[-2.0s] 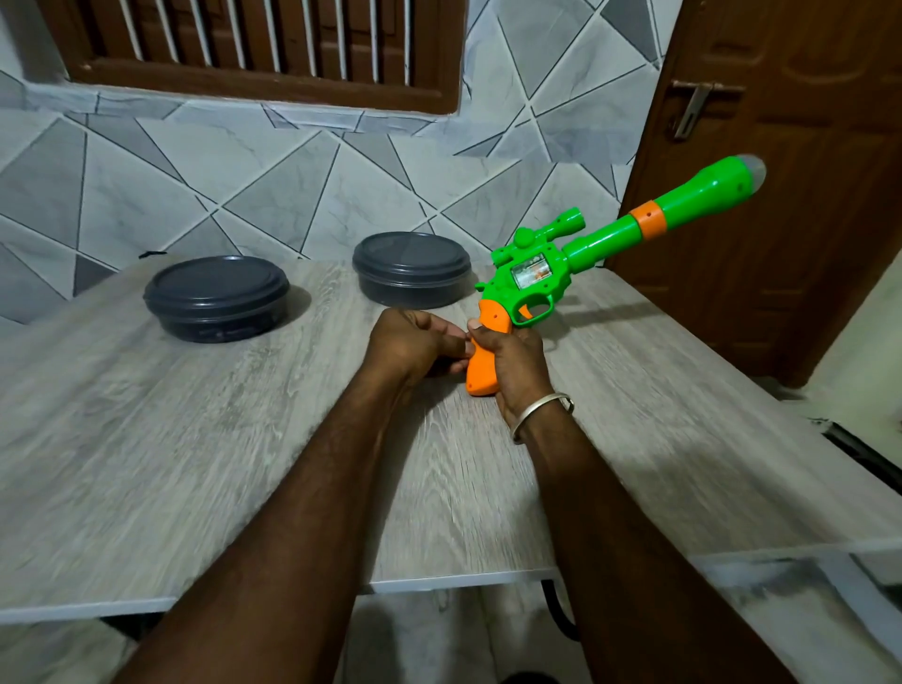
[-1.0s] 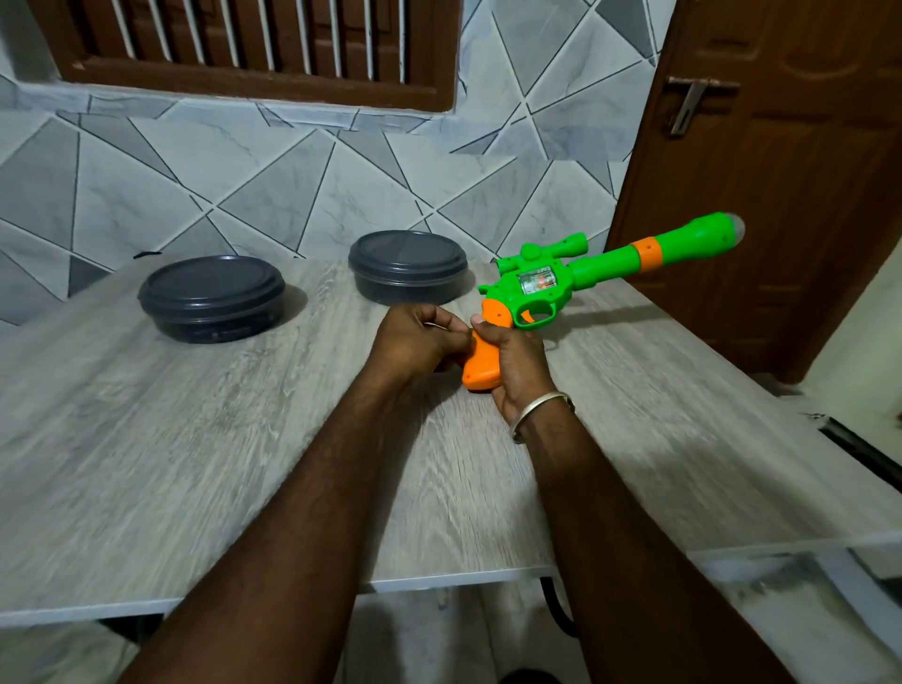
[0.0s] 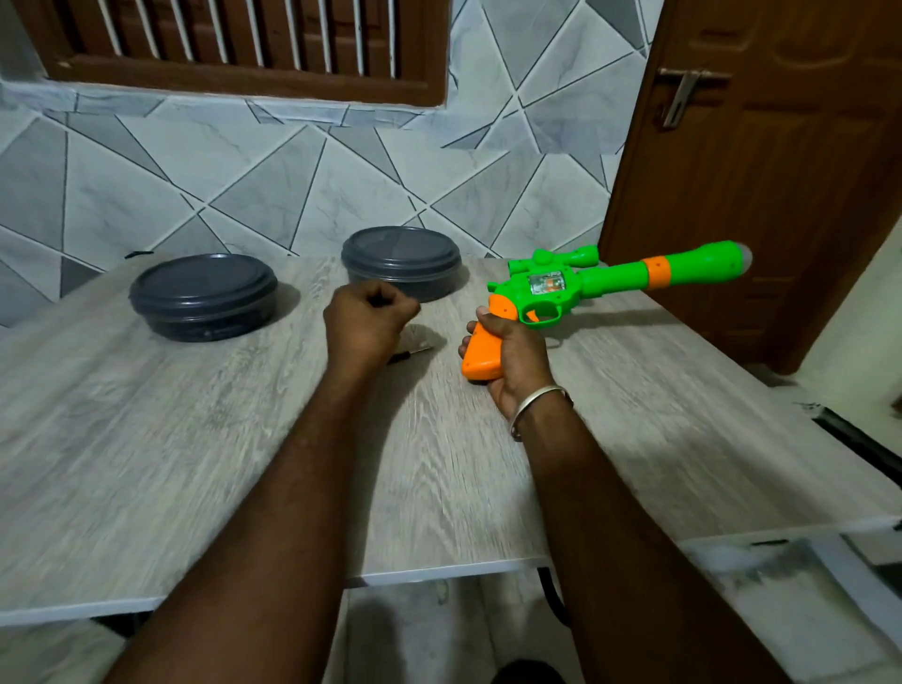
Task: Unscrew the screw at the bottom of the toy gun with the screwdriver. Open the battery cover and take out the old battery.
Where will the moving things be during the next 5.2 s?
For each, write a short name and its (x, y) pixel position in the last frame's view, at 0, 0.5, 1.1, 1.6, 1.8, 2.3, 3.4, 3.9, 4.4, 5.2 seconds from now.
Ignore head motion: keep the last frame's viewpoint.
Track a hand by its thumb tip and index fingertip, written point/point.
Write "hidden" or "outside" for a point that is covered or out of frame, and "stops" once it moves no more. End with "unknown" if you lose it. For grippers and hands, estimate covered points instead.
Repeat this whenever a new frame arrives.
green and orange toy gun: (567, 285) (566, 294) (559, 292) (553, 285) (551, 278) (554, 276) (574, 284) (565, 258) (564, 260) (553, 261)
small black screwdriver: (407, 354) (408, 348) (408, 342) (393, 352) (386, 356) hidden hidden (403, 342) (439, 284) hidden
orange battery cover: (478, 351) (483, 350) (479, 350) (483, 347) (487, 350) (464, 345) (470, 335) (462, 340) stops
AA battery: hidden hidden hidden hidden hidden (496, 343) (511, 335) stops
left hand: (415, 305)/(414, 306) (443, 341)/(438, 343) (406, 339)/(400, 340) (459, 294)/(453, 309) (514, 328)/(479, 316) (488, 325)/(467, 311) (443, 349)/(462, 346) (394, 344)/(367, 340) (434, 286)/(433, 275) (479, 294)/(484, 291)
right hand: (473, 319)/(475, 318) (476, 315)/(478, 318) (475, 317)/(475, 315) (487, 309)/(473, 309) (500, 298)/(463, 298) (497, 302)/(472, 304) (512, 306)/(486, 313) (512, 300)/(488, 307) (513, 300)/(486, 303) (498, 307)/(481, 297)

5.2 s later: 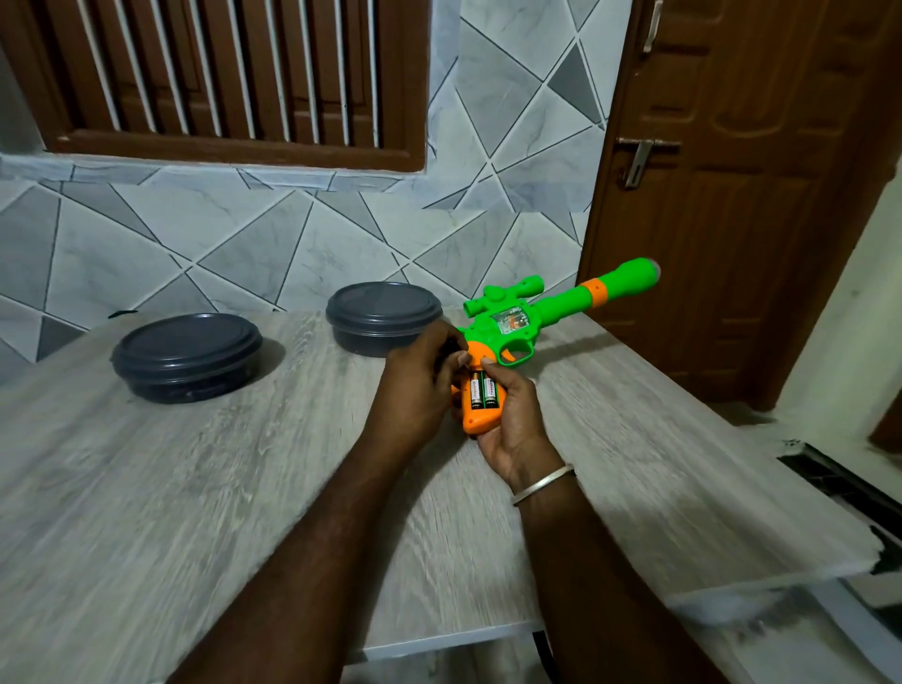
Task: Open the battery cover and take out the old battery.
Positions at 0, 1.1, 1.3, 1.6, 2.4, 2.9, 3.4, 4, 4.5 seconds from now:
small black screwdriver: hidden hidden hidden hidden (390, 361) (453, 338) (457, 345) (445, 344) (435, 346)
AA battery: (476, 391) (472, 387) (476, 380) (382, 365) (415, 403) stops
left hand: (459, 351)/(463, 347) (440, 358)/(454, 371) (489, 380)/(478, 383) (388, 361)/(376, 366) (389, 333)/(392, 319) (462, 340)/(459, 325) (465, 345)/(467, 333) (446, 339)/(447, 334) (433, 331)/(437, 335)
right hand: (478, 361)/(461, 352) (470, 364)/(456, 359) (472, 361)/(457, 354) (481, 360)/(464, 361) (479, 375)/(465, 367) (472, 382)/(459, 368) (470, 384)/(459, 365) (469, 382)/(451, 367) (470, 364)/(453, 364)

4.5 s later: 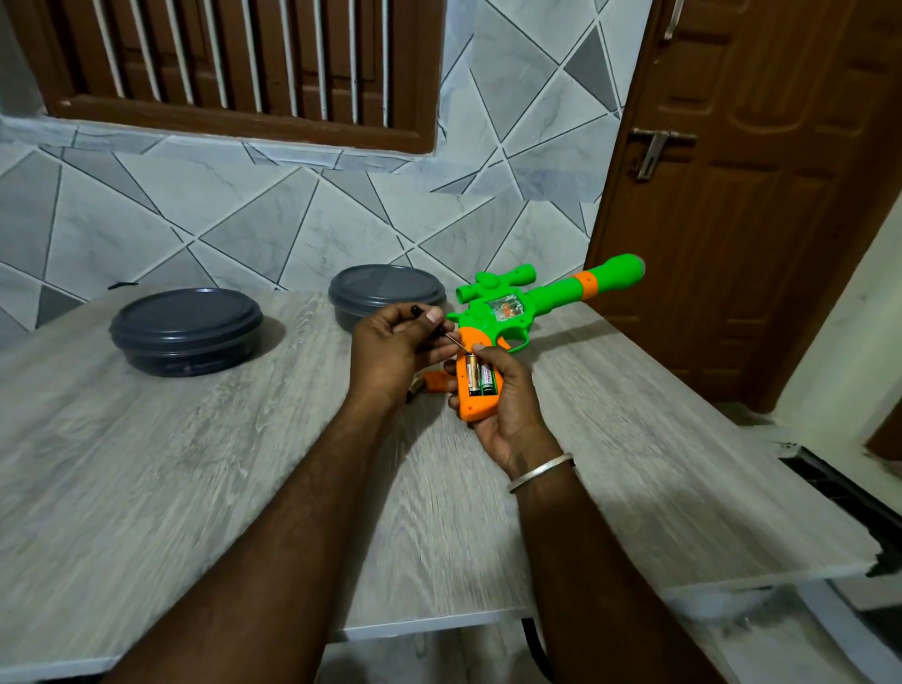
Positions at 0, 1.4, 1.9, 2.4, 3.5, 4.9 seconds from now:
left hand: (437, 315)/(441, 318) (400, 369)/(386, 383) (448, 321)/(450, 310) (475, 339)/(481, 329) (466, 340)/(462, 334) (417, 304)/(424, 305)
right hand: (473, 350)/(455, 350) (484, 360)/(467, 352) (497, 349)/(465, 347) (481, 369)/(468, 347) (500, 345)/(476, 338) (479, 343)/(449, 352)

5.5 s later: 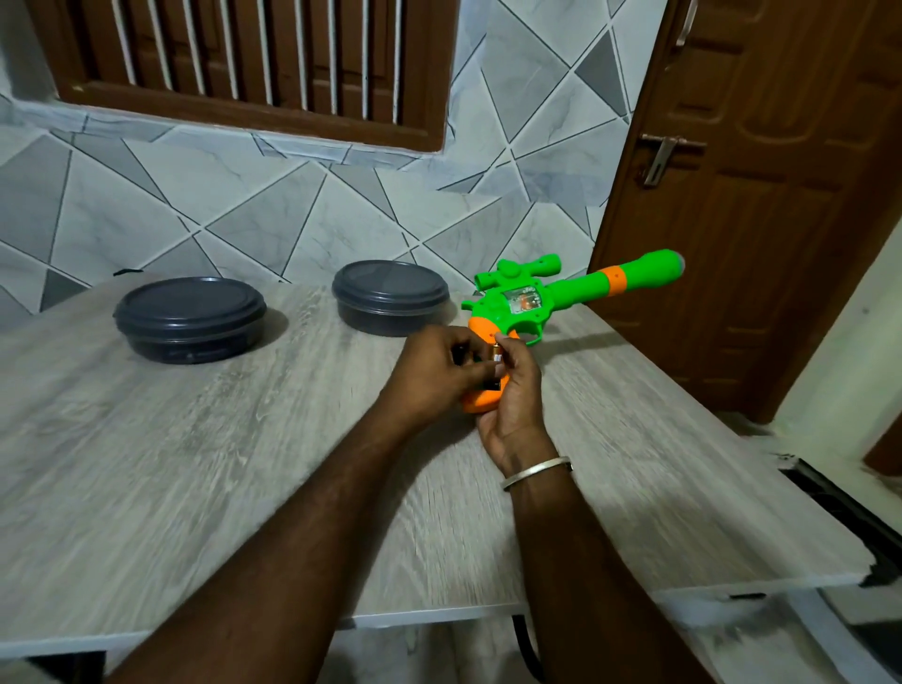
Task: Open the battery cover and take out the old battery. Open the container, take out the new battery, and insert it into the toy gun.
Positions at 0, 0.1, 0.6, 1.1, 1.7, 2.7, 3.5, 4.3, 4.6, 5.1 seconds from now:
green and orange toy gun: (540, 299) (538, 297) (557, 309) (555, 313) (550, 315) (545, 314) (548, 315) (545, 323) (581, 337) (611, 381)
AA battery: (499, 360) (487, 344) (436, 364) (395, 381) stops
left hand: (504, 370)/(492, 366) (488, 344)/(477, 352) (383, 365)/(360, 364) (378, 347)/(372, 350) (381, 355)/(375, 354) (419, 412)/(401, 357) (377, 352)/(380, 361) (513, 307)/(512, 292) (553, 338)/(533, 329) (597, 370)/(570, 377)
right hand: (493, 335)/(473, 326) (501, 331)/(470, 324) (501, 340)/(478, 342) (500, 342)/(478, 343) (496, 344)/(475, 346) (494, 345)/(474, 346) (495, 345)/(473, 346) (586, 379)/(556, 399) (715, 361)/(692, 370) (729, 411)/(713, 408)

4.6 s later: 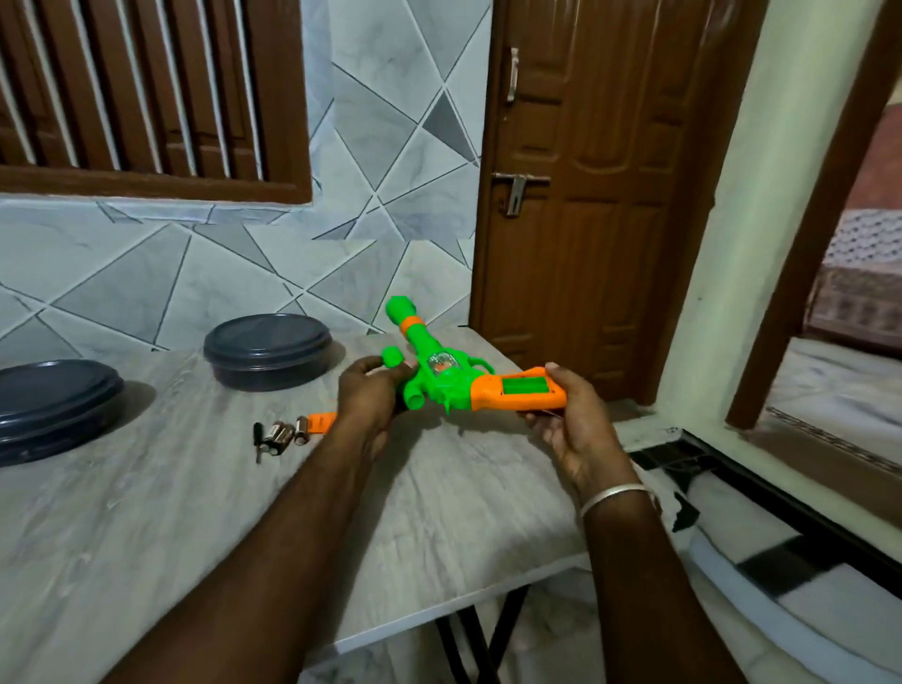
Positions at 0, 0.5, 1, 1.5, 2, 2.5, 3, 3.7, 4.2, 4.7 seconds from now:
green and orange toy gun: (443, 364) (480, 397) (481, 403) stops
round translucent grey container: (271, 369) (271, 369) (271, 369) (271, 369) (272, 370) (261, 349) (317, 485) (338, 548) (343, 556) (347, 550)
round dark grey lid: (266, 337) (266, 337) (266, 337) (266, 337) (264, 335) (254, 310) (320, 413) (339, 476) (357, 467) (357, 444)
left hand: (417, 368)/(402, 362) (463, 391)/(444, 400) (461, 394)/(438, 399) (314, 314)/(320, 331) (214, 334)/(198, 353) (199, 308)/(207, 330) (234, 385)/(243, 408) (268, 429)/(267, 467) (322, 397)/(280, 430) (294, 361)/(252, 397)
right hand: (545, 368)/(532, 378) (571, 406)/(563, 406) (565, 408)/(575, 408) (419, 320)/(422, 316) (296, 320)/(306, 335) (295, 302)/(307, 313) (379, 392)/(396, 395) (408, 468)/(401, 474) (414, 463)/(404, 478) (451, 430)/(408, 432)

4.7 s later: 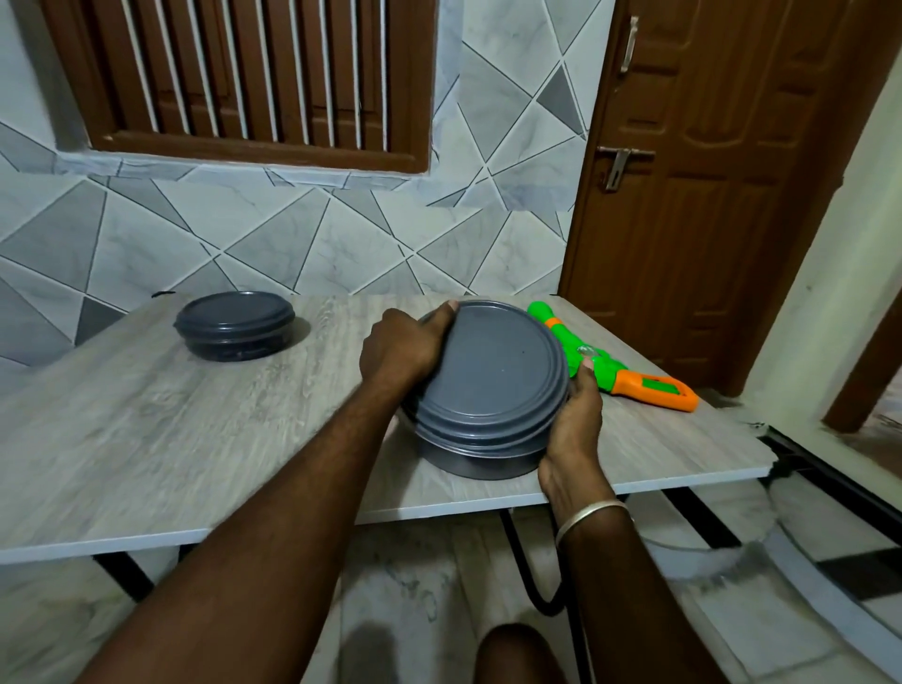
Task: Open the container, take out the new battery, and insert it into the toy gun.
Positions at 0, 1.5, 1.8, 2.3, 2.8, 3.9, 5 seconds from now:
AA battery: (430, 360) (430, 360) hidden hidden hidden (504, 366) (501, 386)
AA battery: (417, 365) (417, 365) hidden hidden hidden (490, 362) (503, 413)
AA battery: (409, 363) (409, 363) hidden hidden hidden (471, 377) (421, 408)
round translucent grey container: (483, 446) (484, 417) stops
round dark grey lid: (486, 371) (310, 369) (308, 367) (308, 367) (308, 367) (308, 367) (311, 359)
left hand: (452, 295)/(406, 325) (375, 372)/(371, 383) (435, 348)/(425, 336) (427, 354)/(419, 348) (421, 349)/(421, 352) (489, 372)/(513, 357) (385, 353)/(372, 357)
right hand: (576, 361)/(536, 361) (547, 391)/(545, 363) (547, 392)/(539, 362) stops

